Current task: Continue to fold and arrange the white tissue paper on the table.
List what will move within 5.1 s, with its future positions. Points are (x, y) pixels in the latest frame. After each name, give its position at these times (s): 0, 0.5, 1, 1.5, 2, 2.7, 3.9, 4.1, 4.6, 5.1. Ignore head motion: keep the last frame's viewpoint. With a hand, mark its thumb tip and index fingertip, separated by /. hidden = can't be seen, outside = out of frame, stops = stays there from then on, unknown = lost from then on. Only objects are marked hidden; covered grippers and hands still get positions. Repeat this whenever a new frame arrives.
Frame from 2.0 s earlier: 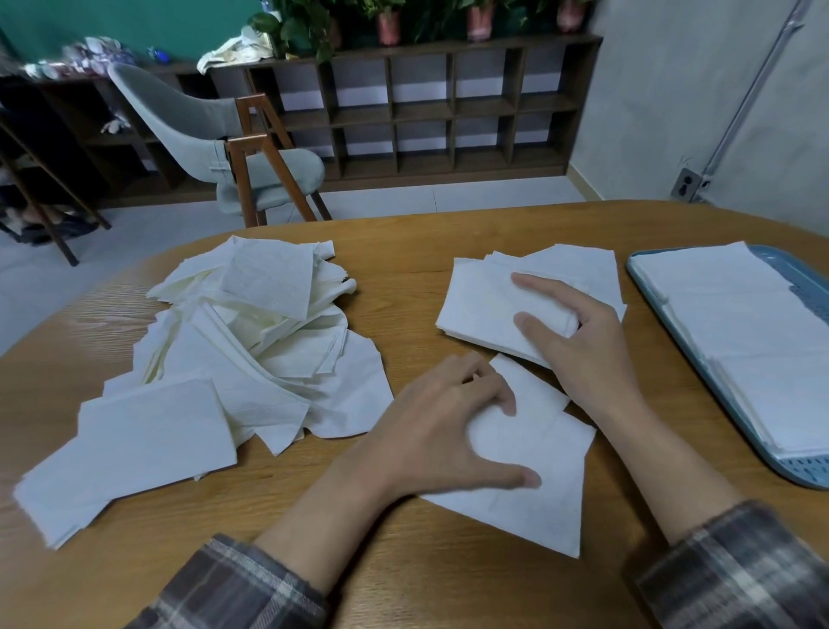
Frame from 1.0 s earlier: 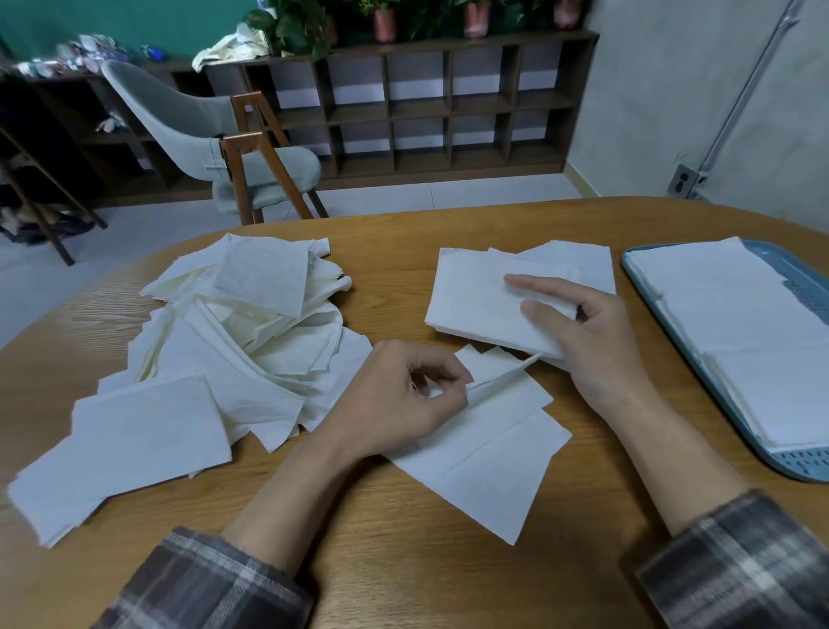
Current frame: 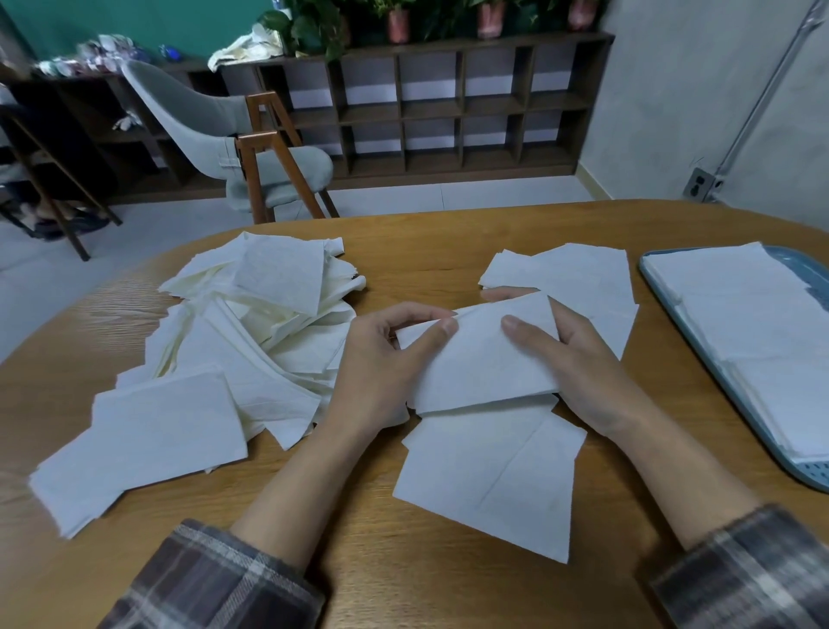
thick stack of white tissues: (482, 350) (484, 351) (480, 339) (505, 328) (502, 331) (499, 306) (490, 334) (478, 340) (512, 315) (505, 325)
folded white tissue: (466, 447) (466, 447) (466, 447) (482, 440) (485, 435) (485, 367) hidden hidden hidden hidden
folded white tissue: (525, 490) (525, 490) (525, 490) (525, 490) (525, 490) (525, 490) (525, 490) (525, 490) (525, 490) (500, 422)
left hand: (446, 320)/(451, 321) (434, 305)/(423, 295) (449, 322)/(426, 271) (507, 406)/(488, 381) (513, 448)/(499, 415) (452, 340)/(466, 331) (430, 283)/(444, 284) (455, 325)/(425, 273) (488, 374)/(487, 349) (495, 410)/(484, 400)
right hand: (506, 314)/(485, 296) (517, 302)/(509, 254) (521, 304)/(506, 273) (524, 325)/(508, 303) (521, 326)/(504, 308) (538, 289)/(504, 306) (520, 304)/(534, 240) (503, 314)/(518, 250) (530, 320)/(514, 298) (525, 325)/(511, 293)

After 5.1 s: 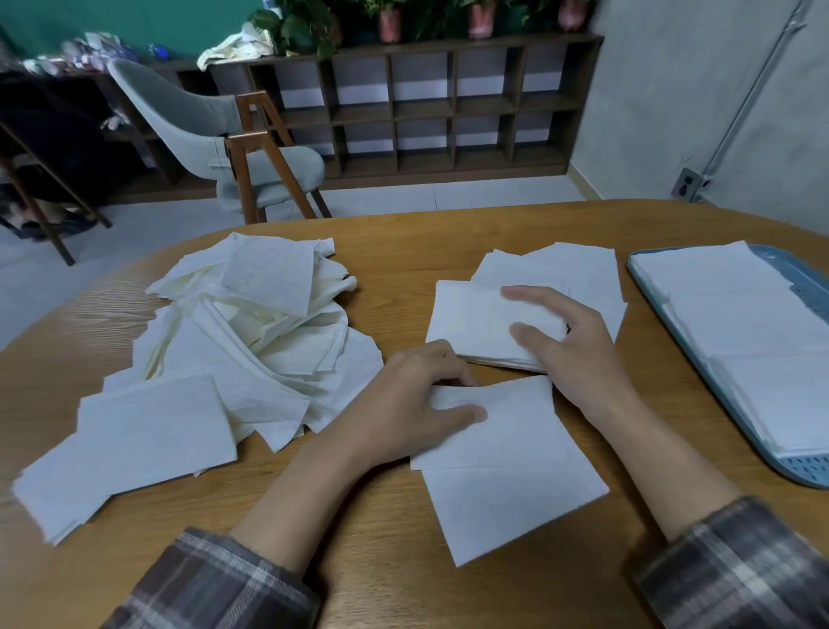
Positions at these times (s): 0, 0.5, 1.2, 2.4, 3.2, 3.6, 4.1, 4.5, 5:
thick stack of white tissues: (495, 324) (468, 317) (461, 353) (465, 324) (500, 317) (495, 318) (468, 355) (465, 364) (472, 346)
folded white tissue: (486, 421) (470, 361) (460, 350) hidden hidden hidden hidden hidden hidden
folded white tissue: (512, 493) (512, 493) (512, 493) (512, 493) (503, 464) (492, 441) (463, 370) (459, 365) hidden
left hand: (485, 410)/(474, 399) (449, 339)/(444, 334) (446, 332)/(436, 310) (437, 327)/(416, 264) (507, 436)/(498, 393) (491, 409)/(486, 404) (456, 344)/(456, 340) (445, 334)/(454, 329) (427, 312)/(415, 285)
right hand: (515, 324)/(500, 292) (504, 308)/(479, 312) (478, 342)/(469, 289) (502, 336)/(491, 277) (518, 323)/(509, 292) (514, 322)/(504, 296) (488, 333)/(476, 330) (482, 345)/(465, 297) (500, 318)/(500, 256)

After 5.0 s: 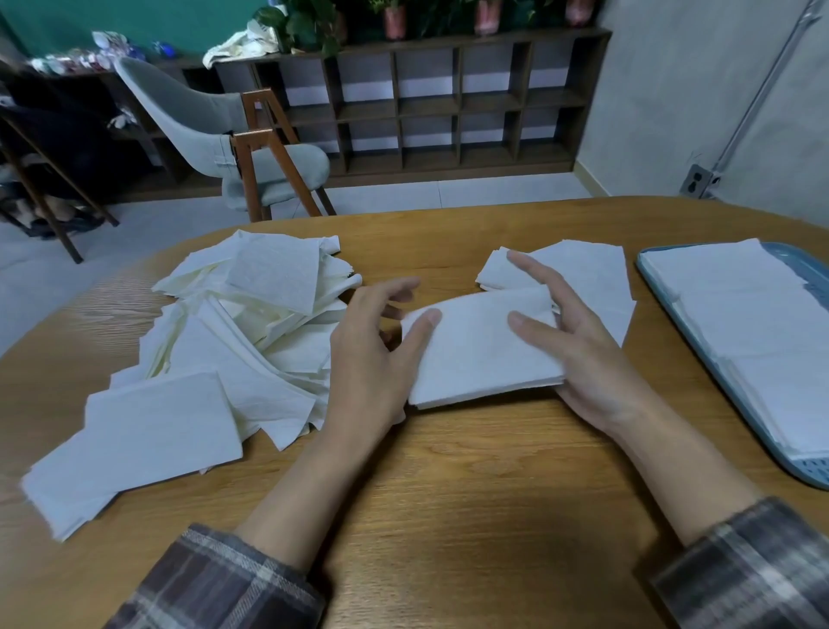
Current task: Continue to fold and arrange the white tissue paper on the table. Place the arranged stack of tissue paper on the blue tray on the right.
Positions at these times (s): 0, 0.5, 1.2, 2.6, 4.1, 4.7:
thick stack of white tissues: (479, 345) (481, 342) (476, 356) (793, 303) (794, 318) (781, 311)
thin stack of white tissues: (526, 271) (526, 271) (526, 271) (526, 271) (526, 271) (508, 293)
folded white tissue: hidden hidden (583, 256) (583, 256) (583, 256) (562, 269)
folded white tissue: (601, 291) (601, 291) (601, 291) (601, 291) (601, 291) (596, 350)
left hand: (434, 310)/(422, 283) (447, 337)/(442, 271) (472, 361)/(468, 328) (746, 304)/(739, 276) (774, 312)/(742, 273) (574, 338)/(567, 299)
right hand: (507, 316)/(508, 254) (509, 306)/(507, 259) (490, 361)/(485, 319) (827, 312)/(828, 262) (793, 307)/(776, 263) (606, 311)/(584, 277)

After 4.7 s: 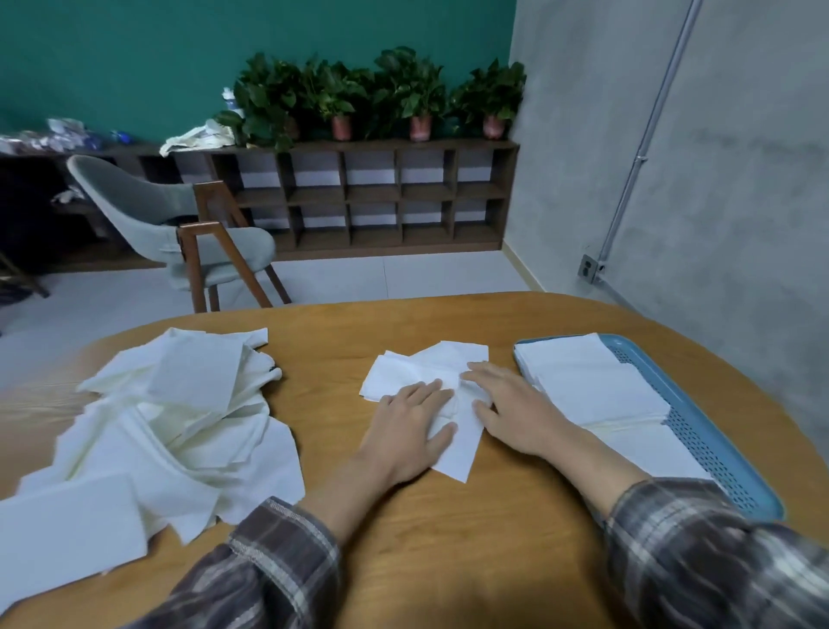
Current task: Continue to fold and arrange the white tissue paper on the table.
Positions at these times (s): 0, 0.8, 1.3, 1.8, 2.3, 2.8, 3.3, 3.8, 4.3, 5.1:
thin stack of white tissues: (409, 380) (392, 464) (391, 463) (392, 464) (378, 424) (417, 419) (401, 405) (391, 426) (391, 434) (393, 451)
folded white tissue: hidden hidden hidden hidden (375, 485) (385, 476) (384, 447) (378, 438) (383, 442) hidden
folded white tissue: (453, 358) (401, 408) (393, 406) stops
folded white tissue: (460, 434) (408, 540) (386, 522) stops
left hand: (453, 422)/(450, 387) (369, 453)/(372, 434) (368, 445)/(369, 445) (376, 449)/(375, 429) (351, 410)/(349, 414) (403, 515)/(394, 475) (371, 443)/(376, 448) (362, 423)/(356, 424) (359, 416)/(353, 421) (366, 420)/(343, 434)
right hand: (477, 398)/(462, 369) (407, 449)/(401, 436) (406, 446)/(404, 437) (408, 440)/(400, 435) (398, 422)/(391, 410) (426, 411)/(414, 401) (411, 405)/(398, 397) (404, 414)/(397, 410) (407, 414)/(400, 408) (400, 427)/(390, 421)

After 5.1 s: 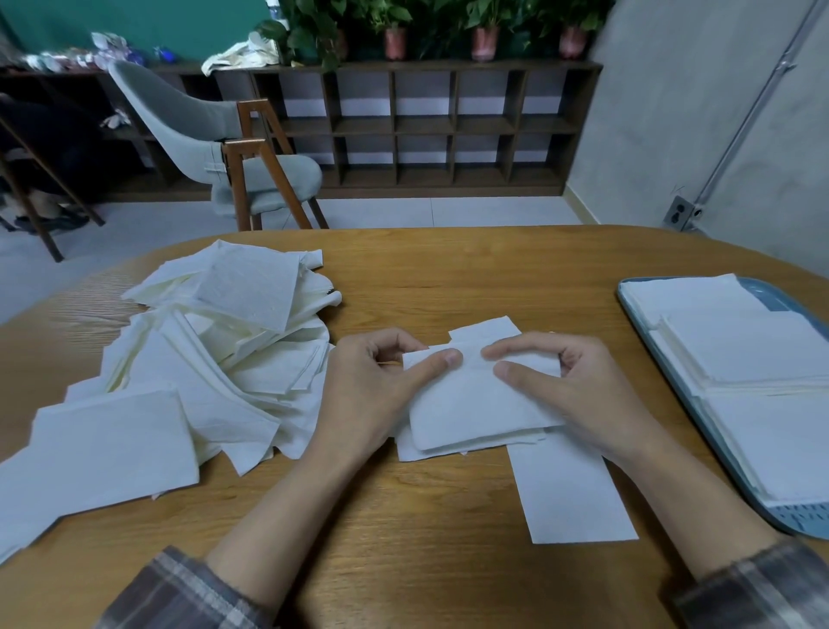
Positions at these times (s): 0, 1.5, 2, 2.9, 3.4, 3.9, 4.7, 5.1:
thin stack of white tissues: (482, 393) (499, 333) (478, 390) (504, 353) (513, 349) (509, 338) (485, 385) (481, 394)
folded white tissue: (466, 444) (486, 406) (480, 393) hidden hidden hidden hidden hidden
folded white tissue: hidden (487, 463) (487, 463) (487, 463) (493, 452) (493, 438) (487, 391) (488, 398)
left hand: (458, 352)/(427, 367) (459, 380)/(462, 368) (459, 367)/(454, 342) (472, 394)/(448, 322) (474, 418)/(470, 416) (473, 390)/(471, 379) (453, 360)/(446, 345) (460, 367)/(455, 350)
right hand: (500, 365)/(488, 355) (542, 310)/(507, 321) (494, 368)/(487, 323) (527, 347)/(513, 322) (538, 342)/(522, 315) (550, 305)/(516, 302) (496, 354)/(490, 345) (493, 364)/(496, 307)

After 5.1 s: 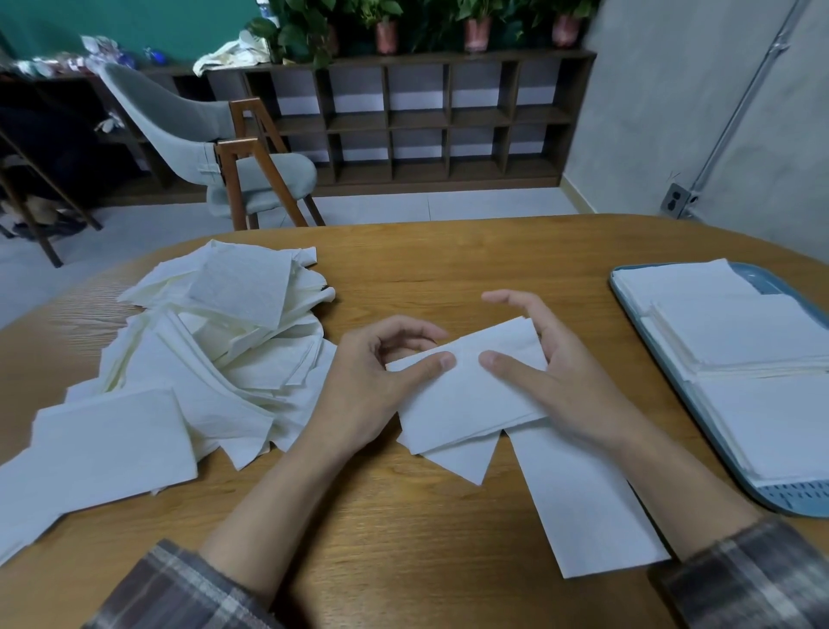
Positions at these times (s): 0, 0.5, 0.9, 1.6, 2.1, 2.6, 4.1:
thin stack of white tissues: (471, 384) (476, 366) (518, 332) (501, 368) (487, 375) (474, 388) (508, 336)
folded white tissue: (462, 455) (462, 455) (453, 420) (455, 398) (468, 370) hidden hidden
folded white tissue: hidden hidden (493, 456) (493, 456) (493, 456) (493, 456) (484, 420)
left hand: (451, 358)/(445, 341) (453, 363)/(434, 312) (446, 393)/(455, 359) (447, 368)/(455, 351) (452, 368)/(457, 333) (446, 358)/(450, 346) (460, 396)/(460, 394)
right hand: (483, 354)/(485, 297) (496, 353)/(483, 340) (541, 325)/(526, 301) (489, 334)/(475, 351) (489, 344)/(478, 341) (488, 342)/(473, 330) (522, 313)/(508, 300)

